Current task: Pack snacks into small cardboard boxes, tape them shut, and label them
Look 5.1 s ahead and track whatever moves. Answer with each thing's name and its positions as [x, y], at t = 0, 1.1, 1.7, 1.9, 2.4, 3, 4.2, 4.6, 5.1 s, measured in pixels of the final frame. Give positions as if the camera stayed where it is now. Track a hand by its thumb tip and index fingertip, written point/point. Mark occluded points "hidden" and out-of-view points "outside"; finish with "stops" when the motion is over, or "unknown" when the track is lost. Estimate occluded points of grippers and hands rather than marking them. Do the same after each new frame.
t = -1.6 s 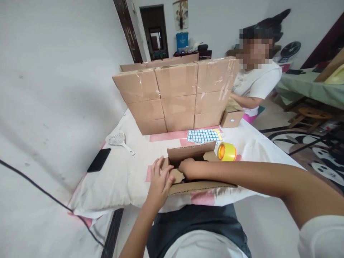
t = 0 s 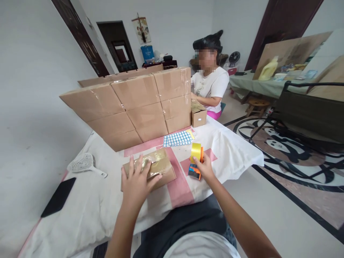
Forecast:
orange and blue tape dispenser with yellow tape: [196, 161] [265, 197] [190, 174] [191, 181] [196, 155] stops
left hand: [161, 176]/[155, 164] [135, 201]/[135, 198] [179, 184]/[157, 161] [192, 176]/[170, 150] [160, 178]/[154, 170] [165, 191]/[164, 179] [139, 186]/[147, 174] [148, 146]/[151, 143] unknown
right hand: [193, 157]/[193, 155] [227, 162]/[219, 168] [197, 160]/[188, 162] [199, 171]/[189, 166] [196, 145]/[194, 147] [165, 172]/[165, 176] [177, 133]/[179, 130] [187, 132]/[191, 132] [187, 130]/[190, 131]

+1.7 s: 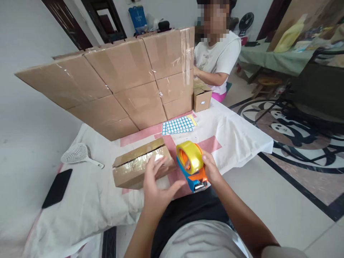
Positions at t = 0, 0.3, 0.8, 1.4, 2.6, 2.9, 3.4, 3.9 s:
small brown cardboard box: [140, 165] [140, 165] [140, 165] [140, 165] [145, 163] [148, 167] stops
orange and blue tape dispenser with yellow tape: [192, 166] [194, 175] [199, 144] stops
sheet of blue-bordered labels: [180, 125] [180, 125] [180, 125] [180, 125] [180, 125] [180, 125] [178, 126] [181, 116]
left hand: [180, 181]/[153, 155] [195, 172]/[168, 142] [158, 174]/[150, 165] [165, 187]/[163, 172] [136, 182]/[144, 169] [142, 138]/[145, 134] unknown
right hand: [201, 153]/[190, 155] [204, 166]/[191, 159] [200, 134]/[196, 135] [164, 169]/[163, 175] [177, 119]/[178, 116] [187, 118]/[192, 118] [187, 116]/[191, 116] [189, 113]/[188, 113]

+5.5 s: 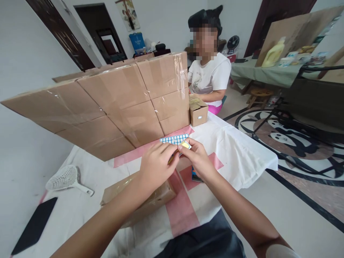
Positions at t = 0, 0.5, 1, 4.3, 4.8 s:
sheet of blue-bordered labels: [183, 146] [178, 152] [176, 133] [165, 148] [165, 148]
left hand: [175, 151]/[177, 152] [171, 149]/[176, 149] [153, 139]/[152, 136] [9, 205]/[9, 204] [65, 148]/[54, 141]
right hand: [178, 145]/[182, 150] [179, 153]/[187, 157] [182, 138]/[184, 139] [116, 157]/[114, 155] unknown

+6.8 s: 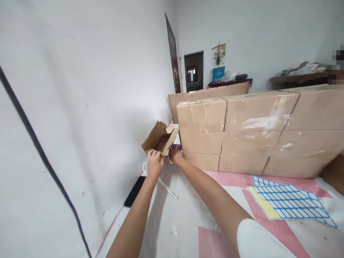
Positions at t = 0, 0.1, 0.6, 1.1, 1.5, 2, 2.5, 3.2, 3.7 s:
small cardboard box with torn corrugated patch: [160, 140] [158, 138] [220, 222] outside outside outside outside outside outside
purple and white packet: [176, 142] [174, 148] [282, 239] hidden hidden outside outside hidden hidden
left hand: [161, 157]/[163, 156] [160, 156]/[161, 156] [187, 246]/[193, 240] [204, 249]/[205, 247] outside outside outside/[215, 255] outside outside
right hand: [165, 156]/[167, 152] [166, 157]/[168, 154] [271, 224]/[261, 217] unknown

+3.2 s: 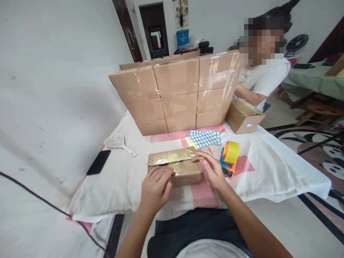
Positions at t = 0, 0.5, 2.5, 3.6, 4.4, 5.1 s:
orange and blue tape dispenser with yellow tape: [229, 158] [227, 158] [244, 168] [226, 157] stops
left hand: [166, 180]/[175, 169] [181, 176]/[179, 161] [161, 184]/[162, 182] [181, 157]/[173, 150] [167, 152]/[165, 147] [154, 171]/[144, 162]
right hand: [203, 160]/[196, 156] [227, 155]/[228, 151] [268, 163]/[238, 163] [191, 146]/[192, 145] [174, 140]/[174, 149] [182, 143]/[186, 148]

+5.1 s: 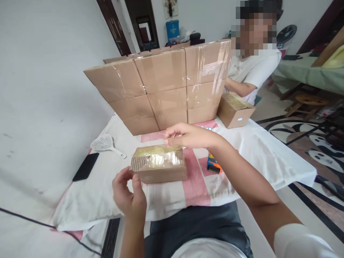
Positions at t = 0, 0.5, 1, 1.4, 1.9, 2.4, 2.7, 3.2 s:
small cardboard box with torn corrugated patch: [159, 163] [159, 161] [163, 155] stops
sheet of blue-bordered labels: [207, 130] [207, 130] [207, 130] [199, 121] [202, 112] [219, 114] [219, 140] [229, 163]
left hand: [138, 175]/[127, 166] [173, 174]/[174, 163] [178, 185]/[176, 174] [184, 199]/[186, 185] [185, 199]/[189, 188] [191, 127]/[185, 105] [202, 142]/[203, 128] [209, 165]/[213, 151]
right hand: [165, 143]/[171, 148] [167, 140]/[168, 130] [204, 133]/[203, 128] [203, 133]/[202, 126] [205, 124]/[204, 124] [245, 115]/[248, 117] [229, 151]/[240, 142] [224, 165]/[216, 171]

